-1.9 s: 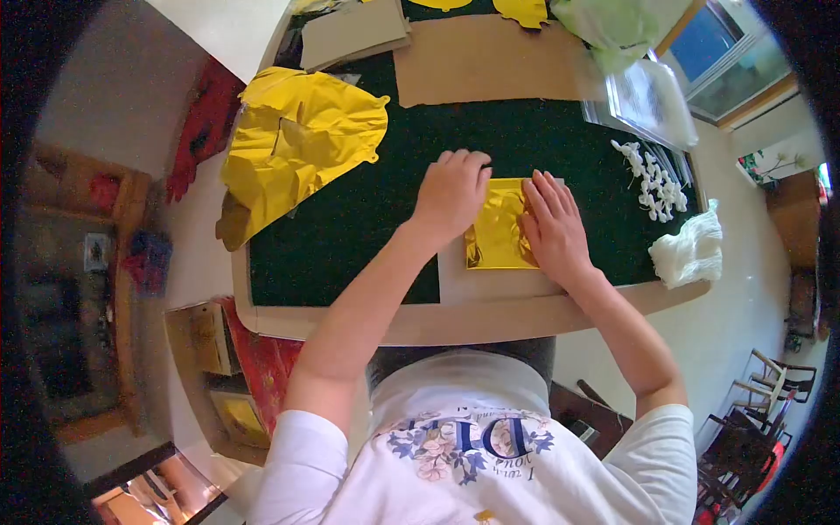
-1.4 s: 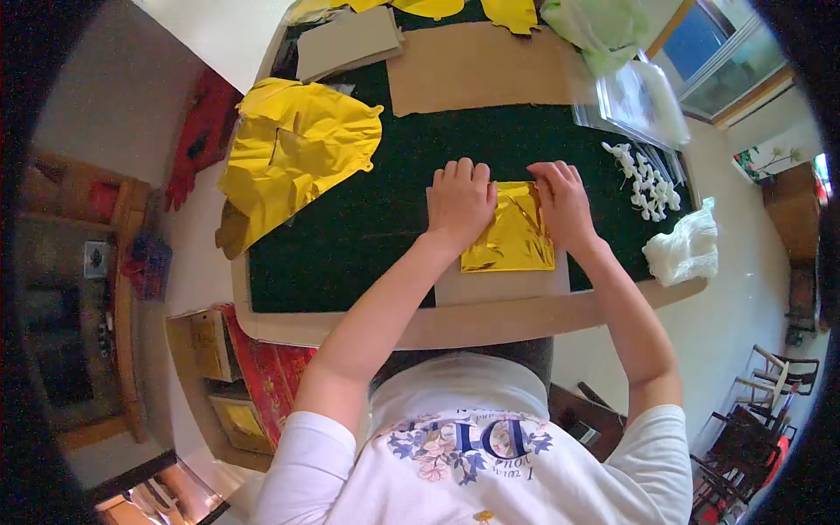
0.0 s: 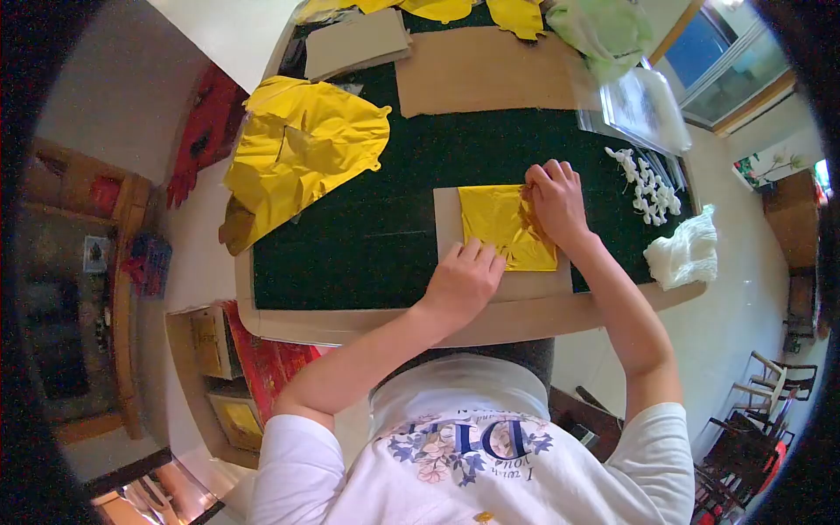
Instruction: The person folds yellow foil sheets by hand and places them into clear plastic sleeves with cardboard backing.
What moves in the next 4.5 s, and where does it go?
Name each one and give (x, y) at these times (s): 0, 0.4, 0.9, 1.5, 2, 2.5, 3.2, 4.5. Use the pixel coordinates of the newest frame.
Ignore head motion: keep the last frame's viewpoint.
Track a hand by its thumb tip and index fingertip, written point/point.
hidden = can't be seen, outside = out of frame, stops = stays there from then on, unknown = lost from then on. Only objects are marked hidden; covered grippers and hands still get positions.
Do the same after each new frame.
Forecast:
left hand: (489, 274)/(491, 263) (488, 276)/(487, 272) (476, 253)/(469, 217) (517, 234)/(509, 189) (518, 234)/(510, 191) (517, 232)/(509, 189) (513, 222)/(501, 176) (512, 221)/(499, 177)
right hand: (531, 186)/(531, 180) (525, 181)/(527, 178) (522, 183)/(528, 181) (533, 180)/(538, 179) (544, 186)/(544, 176) (554, 212)/(550, 184) (554, 178)/(555, 166) (553, 192)/(558, 190)

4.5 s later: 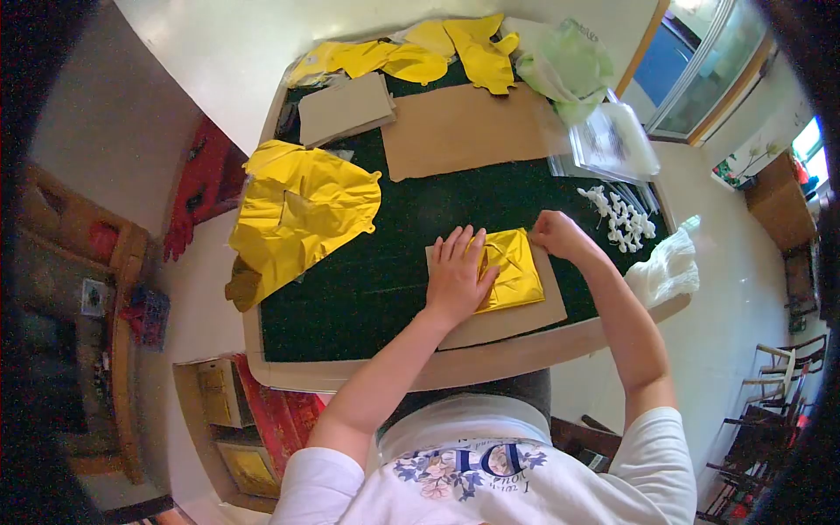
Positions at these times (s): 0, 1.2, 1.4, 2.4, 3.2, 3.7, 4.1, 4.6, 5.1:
folded yellow foil sheet: (501, 270) (503, 268) (503, 269) (476, 302) (481, 295) (478, 296) (479, 290) stops
cardboard backing card: (495, 287) (588, 225) (553, 230) (491, 288) stops
left hand: (495, 269)/(481, 231) (493, 266)/(480, 229) (493, 266)/(479, 229) (435, 307)/(423, 266) (432, 302)/(420, 269) (427, 278)/(427, 259) (433, 263)/(431, 254) (474, 295)/(459, 254) (477, 292)/(459, 250)
right hand: (532, 237)/(536, 235) (638, 184)/(638, 182) (602, 193)/(602, 189) (543, 242)/(540, 223) (525, 252)/(524, 231) (488, 272)/(481, 251) (481, 270)/(470, 245) (479, 277)/(468, 253) (490, 269)/(481, 242)

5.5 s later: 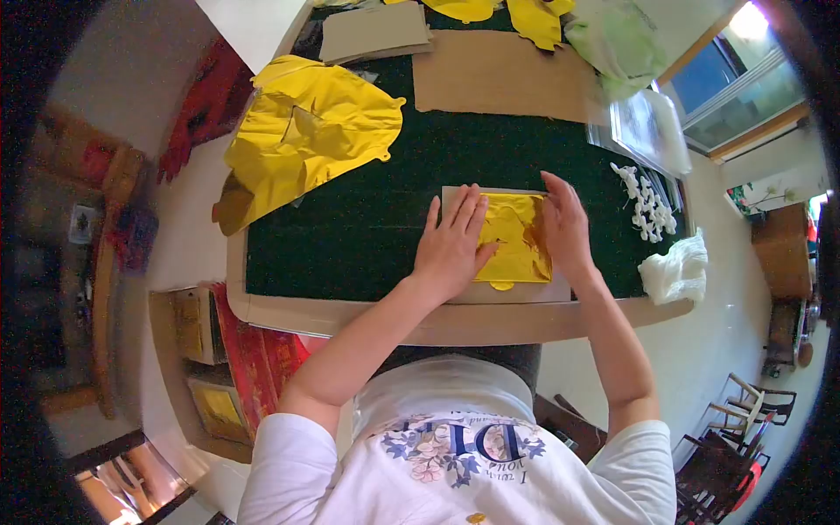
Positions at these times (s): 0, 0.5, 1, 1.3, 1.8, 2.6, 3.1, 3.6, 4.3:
left hand: (492, 246)/(482, 197) (493, 246)/(482, 198) (491, 246)/(484, 198) (451, 221)/(451, 206) (445, 244)/(453, 229) (450, 233)/(448, 232) (458, 210)/(449, 215) (460, 210)/(448, 214) (464, 252)/(448, 255)
right hand: (545, 202)/(545, 177) (551, 196)/(550, 181) (531, 207)/(528, 185) (504, 226)/(501, 193) unknown

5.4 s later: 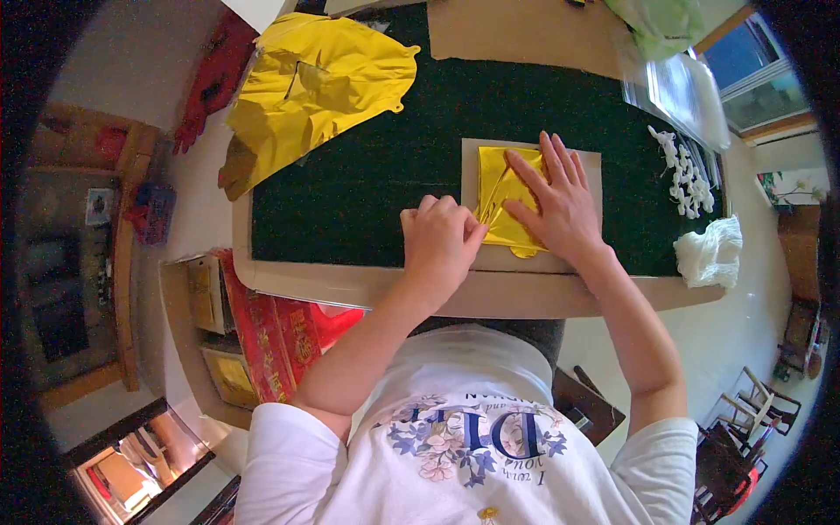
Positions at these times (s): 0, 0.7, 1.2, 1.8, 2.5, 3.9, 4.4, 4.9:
folded yellow foil sheet: (518, 198) (519, 198) (520, 197) (525, 199) (529, 198) (536, 196) (538, 195) (541, 189)
left hand: (482, 229)/(470, 232) (513, 202)/(501, 154) (453, 186)/(465, 156) (482, 216)/(514, 203) (478, 248)/(491, 229) (491, 209)/(530, 182) (506, 186)/(531, 170) (501, 187)/(534, 170)
right hand: (510, 200)/(512, 152) (526, 189)/(517, 151) (526, 189)/(517, 149) (525, 188)/(518, 150) (528, 190)/(521, 150) (576, 172)/(578, 133) (562, 280)/(546, 263) (556, 249)/(541, 215)

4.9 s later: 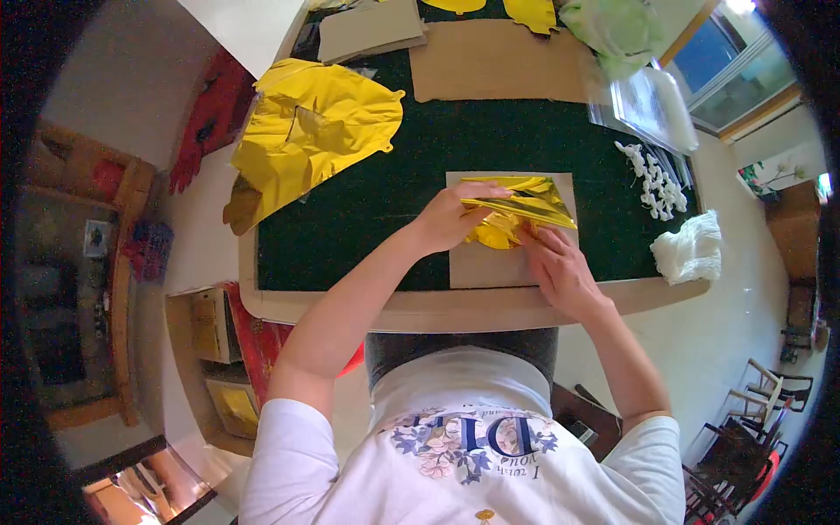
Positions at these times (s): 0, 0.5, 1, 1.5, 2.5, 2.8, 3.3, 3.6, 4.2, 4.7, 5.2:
left hand: (482, 212)/(510, 195) (484, 218)/(508, 195) (488, 219)/(507, 197) (486, 219)/(507, 195) (489, 222)/(506, 194) (484, 221)/(505, 195) (444, 223)/(464, 217) (438, 233)/(453, 216) (462, 237)/(491, 213) (474, 227)/(501, 205) (488, 205)/(493, 197)
right hand: (536, 263)/(519, 233) (528, 247)/(522, 229) (543, 265)/(543, 241) (581, 242)/(577, 226) (517, 298)/(521, 264) (565, 227)/(560, 202) (509, 206)/(510, 171) (505, 208)/(511, 169) (506, 209)/(510, 171) (520, 200)/(518, 169) (486, 296)/(479, 271)

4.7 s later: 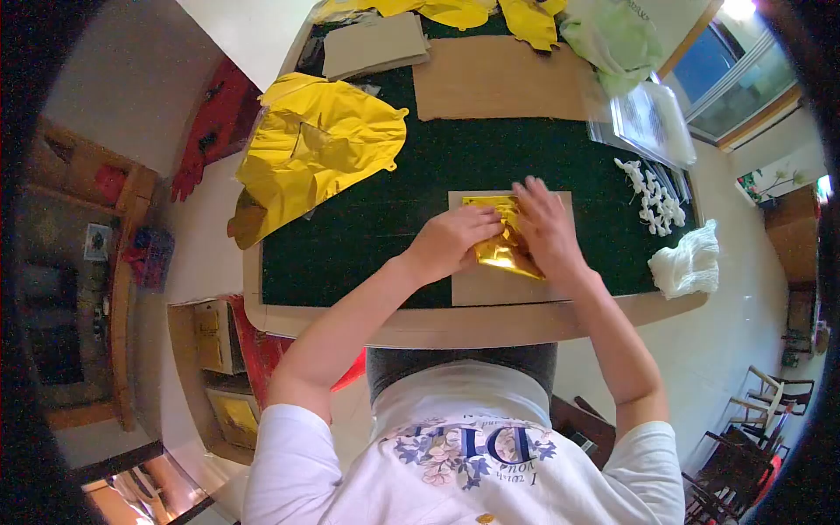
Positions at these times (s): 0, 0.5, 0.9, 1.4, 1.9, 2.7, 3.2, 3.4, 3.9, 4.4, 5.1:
left hand: (476, 246)/(502, 224) (489, 225)/(495, 217) (483, 229)/(498, 215) (478, 235)/(498, 217) (479, 236)/(498, 216) (470, 252)/(476, 223) (474, 285)/(482, 256) (473, 303)/(480, 279) (475, 256)/(473, 217) (467, 296)/(477, 250) (519, 340)/(525, 295)
right hand: (521, 219)/(519, 189) (487, 314)/(480, 289) (492, 289)/(484, 253) (497, 309)/(494, 285) (493, 231)/(495, 189) (488, 238)/(495, 194) (491, 236)/(490, 194) (488, 241)/(489, 196) (487, 242)/(490, 196) (488, 243)/(491, 196) (499, 227)/(490, 200)

